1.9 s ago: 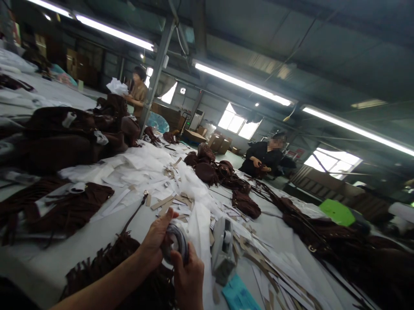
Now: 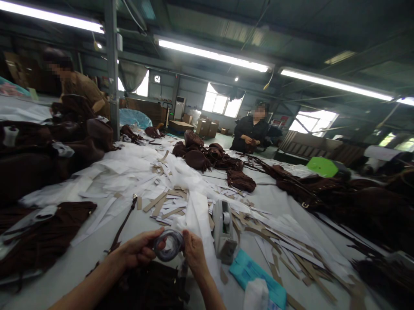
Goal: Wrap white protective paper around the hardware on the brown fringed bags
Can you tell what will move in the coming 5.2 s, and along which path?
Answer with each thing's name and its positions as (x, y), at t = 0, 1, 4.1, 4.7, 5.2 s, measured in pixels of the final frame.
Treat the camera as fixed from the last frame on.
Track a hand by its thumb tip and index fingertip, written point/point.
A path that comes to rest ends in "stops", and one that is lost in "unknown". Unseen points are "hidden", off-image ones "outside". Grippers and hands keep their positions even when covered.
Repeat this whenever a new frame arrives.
coiled brown strap wrapped in white paper: (168, 245) (165, 249) (162, 234) (162, 240) (163, 238)
left hand: (166, 226)/(161, 241) (164, 229)/(160, 247) (161, 221)/(164, 229) (158, 222)/(157, 235) (157, 225)/(157, 235)
right hand: (185, 227)/(181, 243) (173, 231)/(169, 244) unknown

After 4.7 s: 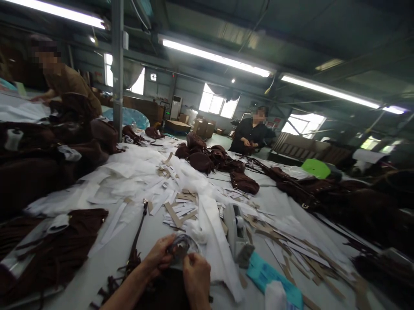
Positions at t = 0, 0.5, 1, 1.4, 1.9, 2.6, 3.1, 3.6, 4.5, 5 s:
coiled brown strap wrapped in white paper: (182, 250) (183, 247) (187, 249) (190, 253) (189, 253) (192, 253) (192, 251) (185, 249) (177, 249) (182, 252)
left hand: (177, 232)/(176, 244) (177, 235)/(176, 244) (182, 240)/(182, 237) (183, 242)/(185, 243) (181, 241)/(179, 248) (182, 242)/(183, 249) (181, 241)/(182, 249) (185, 250)/(189, 248) (174, 231)/(176, 252) (179, 238)/(183, 250)
right hand: (188, 254)/(183, 261) (185, 249)/(181, 261) (185, 245)/(180, 249) (184, 247)/(180, 253) (185, 248)/(180, 256) (184, 254)/(185, 255) (189, 261)/(185, 255) (188, 241)/(186, 242) (180, 250)/(177, 243) (175, 255)/(176, 246)

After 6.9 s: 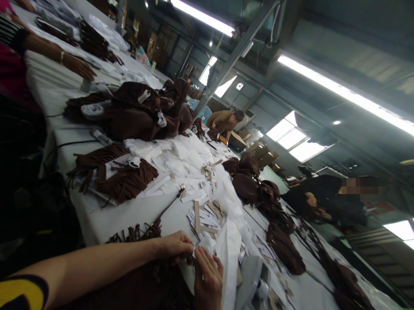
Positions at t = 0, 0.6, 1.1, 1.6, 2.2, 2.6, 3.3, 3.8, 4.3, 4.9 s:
coiled brown strap wrapped in white paper: (193, 257) (194, 255) (197, 265) (200, 266) (200, 265) (200, 263) (200, 259) (199, 256) (199, 258) (202, 261)
right hand: (200, 262)/(194, 249) (197, 259)/(198, 248) (217, 282)/(221, 267) outside outside outside (198, 254)/(191, 264) (198, 251)/(187, 266) (194, 258)/(186, 262) (197, 257)/(186, 262)

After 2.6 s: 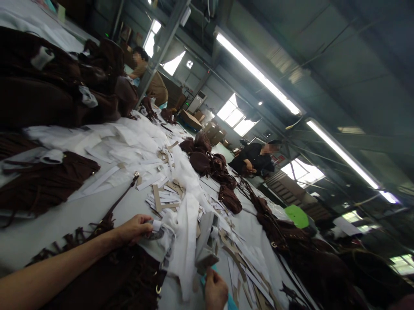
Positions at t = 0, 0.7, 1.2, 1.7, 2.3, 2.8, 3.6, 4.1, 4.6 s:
coiled brown strap wrapped in white paper: (163, 232) (162, 230) (160, 227) (161, 229) (163, 230) (167, 234) (159, 244) (156, 236) (156, 236)
brown fringed bag: (118, 280) (118, 280) (118, 280) (118, 280) (118, 280) (118, 280) (118, 280) (92, 271) (99, 276)
left hand: (155, 228)/(155, 230) (157, 229)/(157, 230) (154, 228)/(156, 228) (157, 226)/(157, 226) (161, 222)/(157, 227) (170, 225)/(162, 231) (129, 204)/(126, 209) (116, 212)/(112, 217) (125, 204)/(128, 207)
right hand: (210, 265)/(207, 274) (159, 226)/(154, 237) (160, 224)/(151, 240) (157, 231)/(150, 237) (159, 229)/(150, 237) (160, 241)/(149, 247) (170, 240)/(167, 225) (147, 242)/(130, 259) (126, 257)/(117, 264)

